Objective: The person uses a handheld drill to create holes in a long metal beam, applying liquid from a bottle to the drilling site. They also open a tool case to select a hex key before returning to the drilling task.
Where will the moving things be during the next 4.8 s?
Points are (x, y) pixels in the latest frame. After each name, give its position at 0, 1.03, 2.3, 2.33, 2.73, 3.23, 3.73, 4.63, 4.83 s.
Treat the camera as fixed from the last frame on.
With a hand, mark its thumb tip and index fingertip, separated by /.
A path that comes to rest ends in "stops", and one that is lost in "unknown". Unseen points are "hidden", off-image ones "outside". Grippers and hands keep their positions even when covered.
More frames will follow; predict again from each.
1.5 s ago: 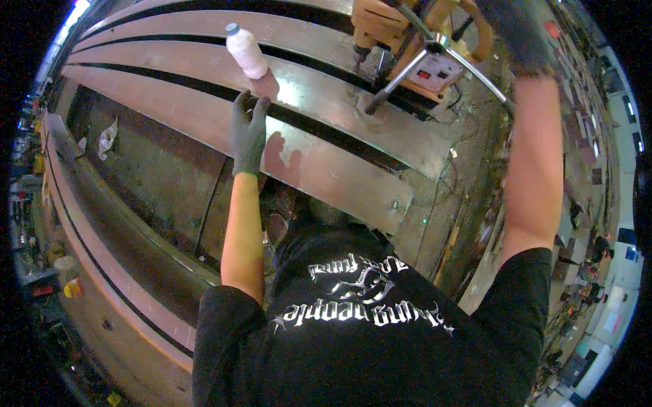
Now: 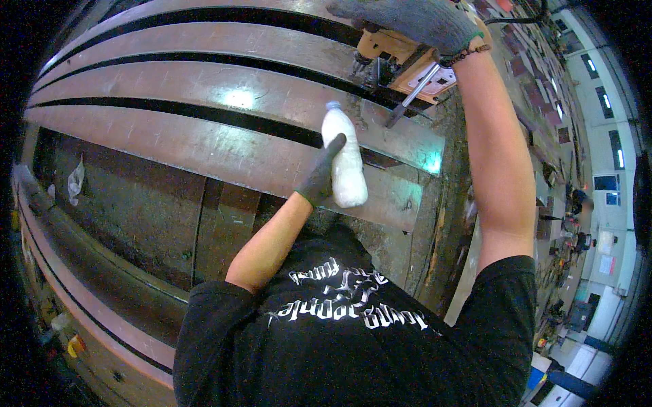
white plastic bottle with blue cap: (344, 156) (366, 169) (387, 181) (389, 181) (388, 177) (377, 177) (370, 179) (364, 180) (364, 180)
orange magnetic drill with three-spoke feed handle: (413, 56) (420, 59) (435, 37) (436, 36) (441, 33) (435, 32) (436, 38) (428, 45) (428, 44)
left hand: (340, 136)/(356, 147) (366, 149)/(380, 163) (385, 165)/(392, 173) (386, 164)/(393, 171) (385, 159)/(393, 167) (380, 160)/(388, 169) (372, 160)/(384, 174) (366, 164)/(377, 173) (366, 164)/(378, 174)
right hand: (335, 3)/(350, 1) (327, 4)/(343, 6) (307, 20)/(327, 21) (310, 19)/(330, 20) (316, 11)/(334, 13) (313, 18)/(332, 17) (323, 24)/(336, 18) (325, 22)/(343, 15) (323, 22)/(341, 15)

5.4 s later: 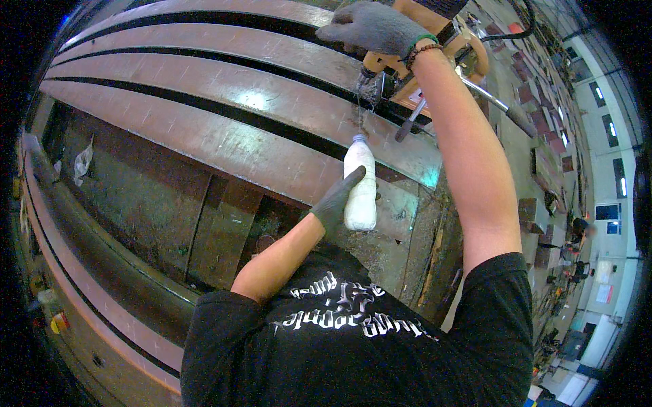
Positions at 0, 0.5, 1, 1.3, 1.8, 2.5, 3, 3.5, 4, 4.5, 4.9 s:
right hand: (325, 30)/(343, 24) (317, 33)/(338, 31) (318, 36)/(340, 36) (316, 37)/(340, 36) (313, 37)/(336, 37) (320, 39)/(339, 37) (321, 39)/(339, 39) (320, 38)/(341, 39) (313, 46)/(336, 50) (313, 46)/(332, 42) (312, 47)/(332, 43)

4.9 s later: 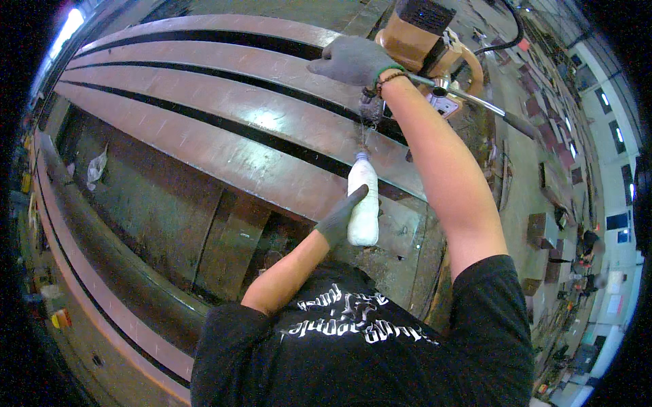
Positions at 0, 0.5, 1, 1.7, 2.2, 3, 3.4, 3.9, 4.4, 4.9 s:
white plastic bottle with blue cap: (363, 200) (362, 199) (368, 199) (368, 199) (368, 198) (366, 197) (365, 199) (362, 199) (360, 199) (345, 223)
orange magnetic drill with three-spoke feed handle: (425, 63) (421, 61) (407, 70) (412, 70) (414, 67) (415, 59) (414, 61) (417, 63) (418, 69) (410, 71)
left hand: (364, 187)/(375, 197) (365, 186)/(375, 197) (373, 181)/(380, 192) (372, 180)/(381, 193) (372, 179)/(382, 192) (373, 183)/(380, 196) (369, 182)/(377, 192) (363, 185)/(374, 195) (360, 184)/(375, 196) (340, 182)/(354, 191)
right hand: (311, 67)/(331, 63) (309, 67)/(331, 63) (312, 60)/(335, 56) (317, 62)/(339, 59) (318, 67)/(337, 61) (307, 69)/(331, 67) (305, 72)/(326, 68) (302, 73)/(323, 70) (303, 72)/(323, 72) (297, 77)/(301, 72)

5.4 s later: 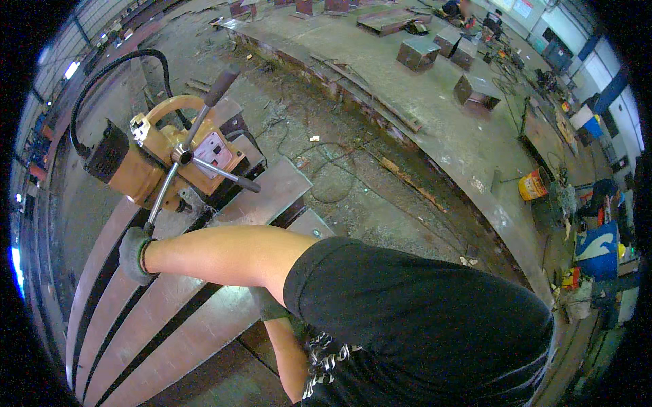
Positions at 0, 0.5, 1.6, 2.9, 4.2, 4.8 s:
white plastic bottle with blue cap: (281, 285) (280, 287) (268, 260) (267, 258) (259, 263) (182, 332)
orange magnetic drill with three-spoke feed handle: (173, 163) (171, 162) (170, 156) (167, 152) (166, 151) (174, 150)
left hand: (244, 273)/(261, 267) (248, 271)/(265, 270) (254, 253)/(271, 241) (254, 253)/(270, 241) (249, 257)/(265, 246) (188, 315)/(172, 330)
right hand: (144, 274)/(141, 269) (146, 271)/(145, 261) (145, 265)/(152, 245) (148, 268)/(153, 244) (153, 265)/(158, 245) (262, 109)/(263, 118)

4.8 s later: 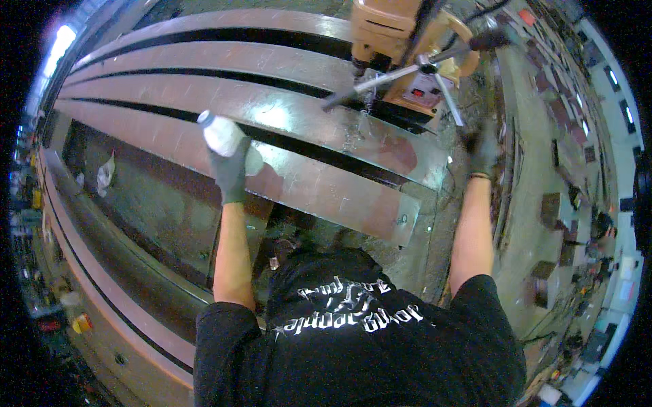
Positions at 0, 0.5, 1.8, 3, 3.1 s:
orange magnetic drill with three-spoke feed handle: (405, 49) (405, 49) (403, 54) (391, 81) (392, 83)
left hand: (251, 138)/(221, 130) (239, 142)/(218, 129) outside outside outside
right hand: (478, 113)/(469, 115) (410, 102)/(417, 93) (430, 121)/(441, 127) (444, 157)/(448, 145) (445, 162)/(450, 151)

